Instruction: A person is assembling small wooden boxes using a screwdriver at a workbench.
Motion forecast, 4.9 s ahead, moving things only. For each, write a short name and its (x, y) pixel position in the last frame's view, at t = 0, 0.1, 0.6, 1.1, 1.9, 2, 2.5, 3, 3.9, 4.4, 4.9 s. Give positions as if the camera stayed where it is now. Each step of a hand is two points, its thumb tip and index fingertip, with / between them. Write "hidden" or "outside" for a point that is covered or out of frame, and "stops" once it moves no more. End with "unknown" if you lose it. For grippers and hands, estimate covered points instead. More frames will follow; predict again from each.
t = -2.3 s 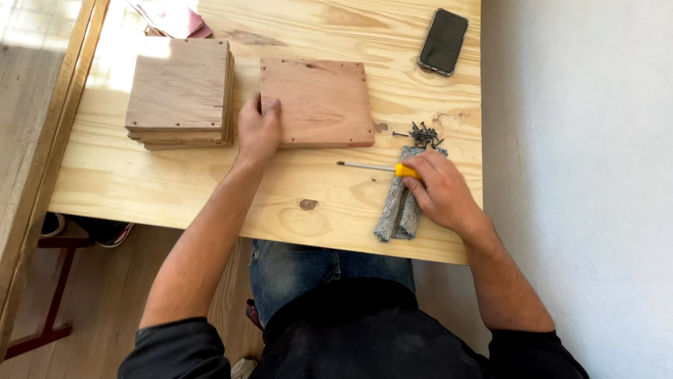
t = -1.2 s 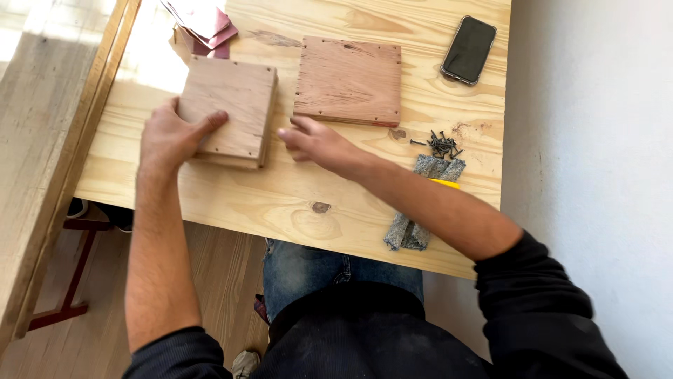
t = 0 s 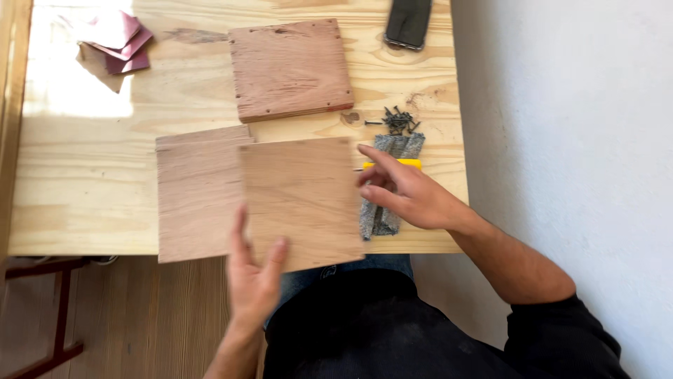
plywood panel with drilled face holes: (302, 203) (334, 204) (371, 184) (358, 188) (317, 203) (314, 204) (300, 192) (303, 191) (316, 188) (338, 166) (372, 155)
plain plywood panel: (204, 194) (204, 194) (172, 178) (99, 165) (240, 197) (241, 200) (226, 206) (225, 205) (212, 198) (218, 185) (274, 205)
left hand: (276, 237)/(237, 203) (296, 240)/(266, 204) (248, 209)/(215, 180) (149, 204)/(103, 177) (279, 221)/(267, 203) (279, 222)/(266, 205) (257, 224)/(247, 211) (253, 224)/(253, 213) (245, 219)/(228, 207) (172, 231)/(169, 210) (237, 246)/(214, 246)
right hand: (358, 191)/(353, 152) (367, 195)/(354, 159) (404, 155)/(397, 137) (381, 154)/(376, 130) (306, 153)/(304, 127) (298, 159)/(294, 137) (287, 125)/(279, 131) (283, 121)/(279, 135) (363, 148)/(350, 145) (381, 134)/(371, 134) (353, 145)/(317, 157)

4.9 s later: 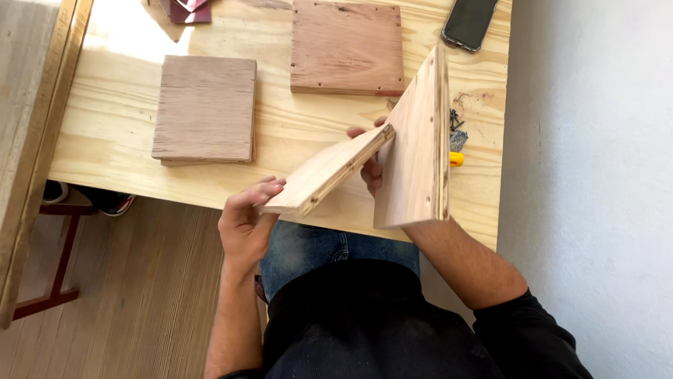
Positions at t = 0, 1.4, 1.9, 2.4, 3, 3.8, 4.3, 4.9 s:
plywood panel with drilled face holes: (416, 145) (362, 163) (364, 162) (354, 166) (368, 180) (360, 172) stops
plain plywood panel: (329, 171) (296, 149) (289, 152) (293, 150) (305, 153) (296, 153) (295, 148) (294, 146)
left hand: (278, 208)/(258, 203) (305, 169)/(302, 160) (324, 193)/(328, 177) (321, 200)/(333, 208) (325, 216)/(325, 180) (334, 196)/(319, 225) (314, 191)/(311, 216) (327, 202)/(315, 227)
right hand: (400, 133)/(365, 137) (418, 136)/(409, 140) (415, 137)/(404, 139) (400, 140)/(390, 139) (360, 110)/(346, 105) (354, 103)/(340, 97) (351, 98)/(332, 96) (345, 96)/(330, 98)

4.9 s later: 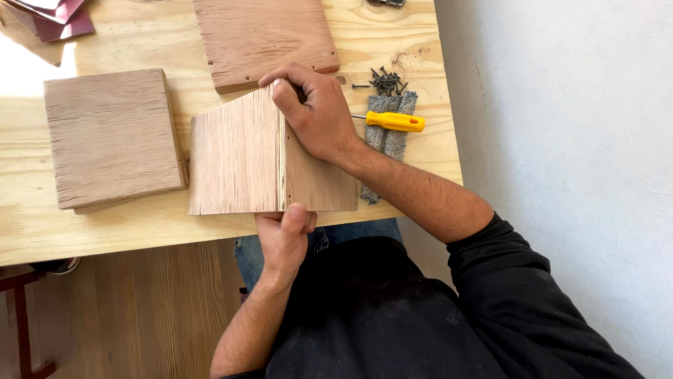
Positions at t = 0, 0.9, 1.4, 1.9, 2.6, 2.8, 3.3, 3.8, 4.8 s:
plywood panel with drilled face holes: (316, 163) (307, 169) (306, 156) (301, 160) (298, 172) (292, 178) (289, 178) (285, 173) (295, 170)
plain plywood panel: (237, 154) (227, 159) (226, 159) (224, 164) (230, 169) (224, 174) stops
left hand: (290, 204)/(286, 231) (303, 193)/(300, 188) (293, 195)/(290, 186) (293, 196)/(286, 183) (294, 209)/(296, 197) (238, 214)/(279, 230) (267, 226)/(283, 234) (296, 201)/(288, 188) (295, 203)/(268, 172)
right hand: (276, 85)/(261, 89) (272, 90)/(256, 89) (352, 84)/(357, 74) (346, 79)/(340, 76) (302, 92)/(296, 89) (296, 96)/(291, 93) (290, 98)/(285, 95) (282, 95)/(278, 92) (299, 151)/(300, 142)

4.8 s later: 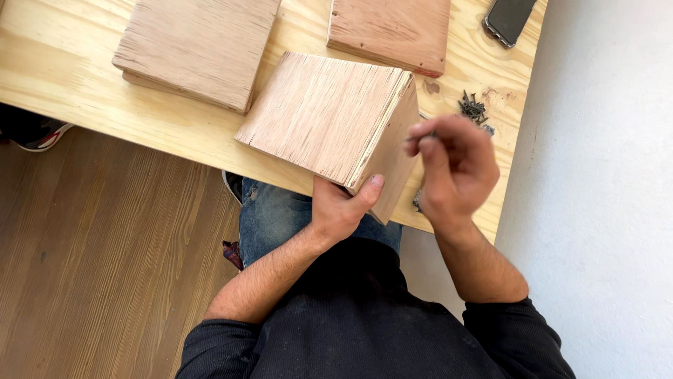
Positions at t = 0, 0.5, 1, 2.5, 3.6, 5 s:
plywood panel with drilled face holes: (391, 145) (391, 131) (394, 132) (391, 125) (381, 145) (391, 137)
small dark screw: (423, 137) (371, 180) (367, 179) hidden (358, 173) (349, 172)
left hand: (379, 176)/(358, 137) (380, 184)/(368, 153) (382, 185)/(374, 157) (377, 180)/(367, 174) (373, 188)/(295, 130) (368, 166)/(327, 139)
right hand: (433, 129)/(443, 121) (379, 183)/(380, 176) (375, 185)/(377, 186) (357, 182)/(391, 186) (397, 90)/(380, 65) (465, 151)/(471, 132)

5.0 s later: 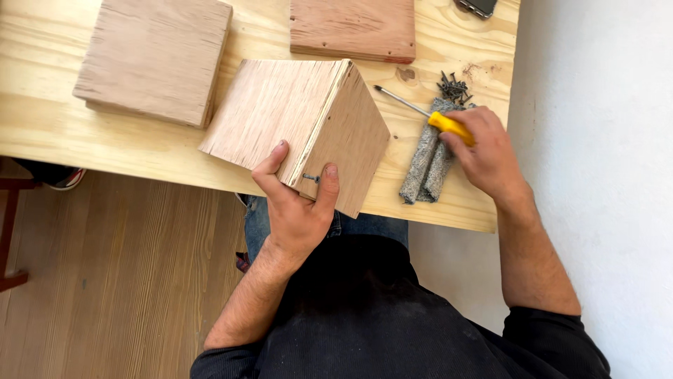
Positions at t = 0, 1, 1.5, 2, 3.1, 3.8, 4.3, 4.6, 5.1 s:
yellow-handled screwdriver: (434, 120) (441, 181) (444, 182) (446, 189) (458, 169) (448, 172) (447, 175) (450, 166) (443, 176)
plywood panel with drilled face holes: (348, 137) (338, 133) (339, 132) (339, 125) stops
plain plywood panel: (276, 116) (261, 114) (261, 116) (260, 112) (256, 110) stops
small dark screw: (311, 178) (321, 163) (322, 165) (319, 164) (332, 156) (324, 160) (321, 161) stops
left hand: (331, 168)/(283, 149) (336, 165)/(283, 141) (339, 165)/(286, 141) (341, 161)/(289, 139) stops
right hand: (444, 136)/(446, 116) (475, 197)/(501, 180) (478, 205)/(508, 185) (491, 211)/(499, 218) (519, 198)/(540, 172) (511, 209)/(530, 177) (528, 237)/(575, 145) (535, 245)/(570, 149) (511, 227)/(564, 209)

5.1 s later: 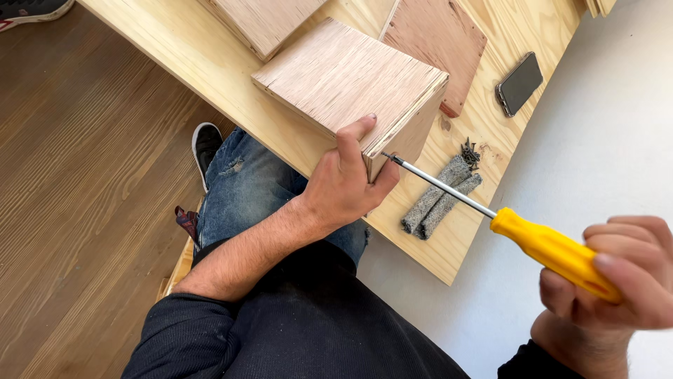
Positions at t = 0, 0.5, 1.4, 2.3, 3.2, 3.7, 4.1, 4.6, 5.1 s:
yellow-handled screwdriver: (498, 219) (496, 219) (498, 222) (499, 209) (492, 212) (489, 213) (495, 203) (491, 208) (487, 205)
right hand: (553, 282)/(613, 282) (538, 287)/(594, 248) (544, 268)/(613, 274) (570, 279)/(604, 233) (540, 269)/(602, 269) (537, 276)/(599, 256) (541, 265)/(599, 225) (537, 260)/(607, 269) (518, 231)/(549, 223)

